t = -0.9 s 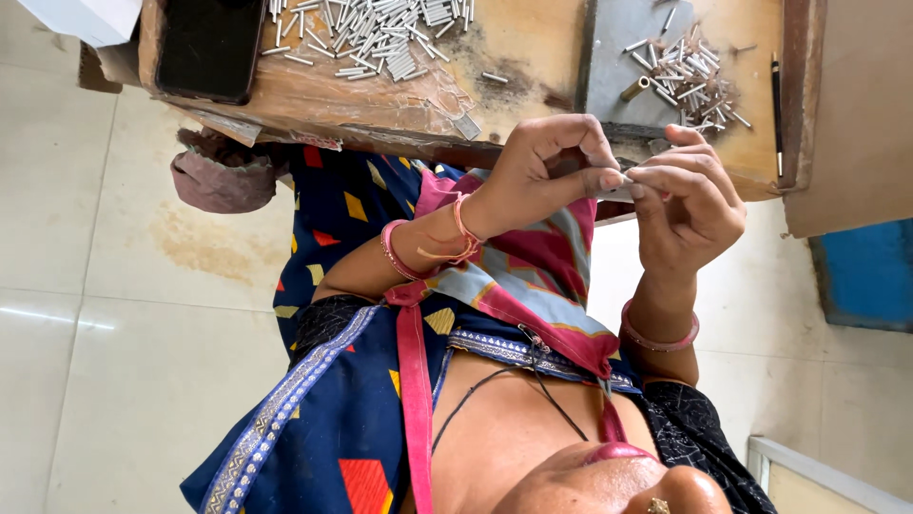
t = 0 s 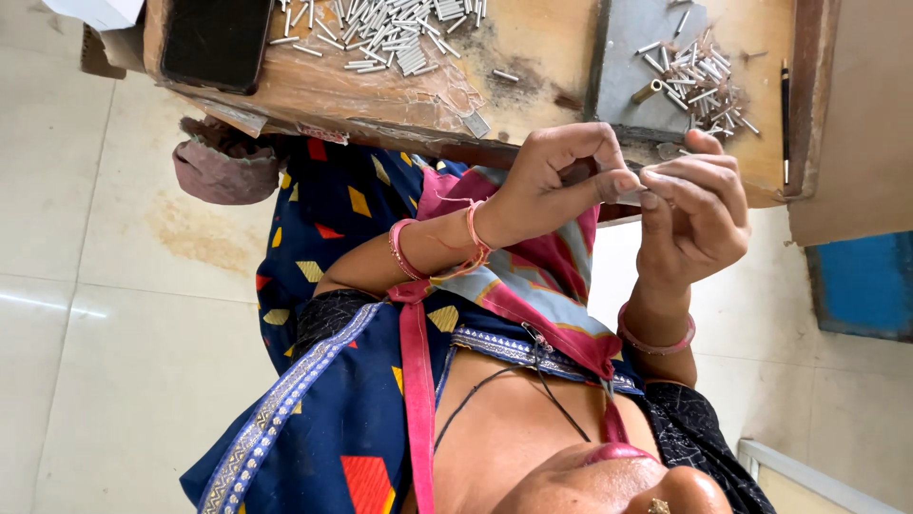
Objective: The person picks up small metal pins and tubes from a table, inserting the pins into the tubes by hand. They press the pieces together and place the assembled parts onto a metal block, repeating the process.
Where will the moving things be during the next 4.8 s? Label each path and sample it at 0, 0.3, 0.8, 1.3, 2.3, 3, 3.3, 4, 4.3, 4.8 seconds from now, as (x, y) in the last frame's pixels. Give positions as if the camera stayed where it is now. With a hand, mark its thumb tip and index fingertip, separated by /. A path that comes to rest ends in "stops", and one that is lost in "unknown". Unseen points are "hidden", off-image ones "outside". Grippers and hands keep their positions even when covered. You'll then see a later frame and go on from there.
small bunch of thin metal tubes: (631, 197) (623, 198) (627, 197) (603, 193) (603, 196) (625, 196) (622, 208) stops
left hand: (628, 184)/(611, 186) (629, 182)/(606, 181) (632, 188)/(611, 186) (612, 156)/(592, 166) (618, 174)/(595, 177) (618, 183)/(593, 184) (626, 197)/(599, 196) (628, 212)/(594, 206) (627, 213)/(598, 206) (616, 209)/(604, 197)
right hand: (640, 183)/(649, 176) (636, 180)/(644, 177) (645, 182)/(647, 179) (578, 193)/(634, 151) (608, 184)/(628, 166) (582, 220)/(640, 138) (601, 230)/(678, 141) (574, 255)/(678, 152) (563, 253)/(662, 151) (561, 231)/(608, 149)

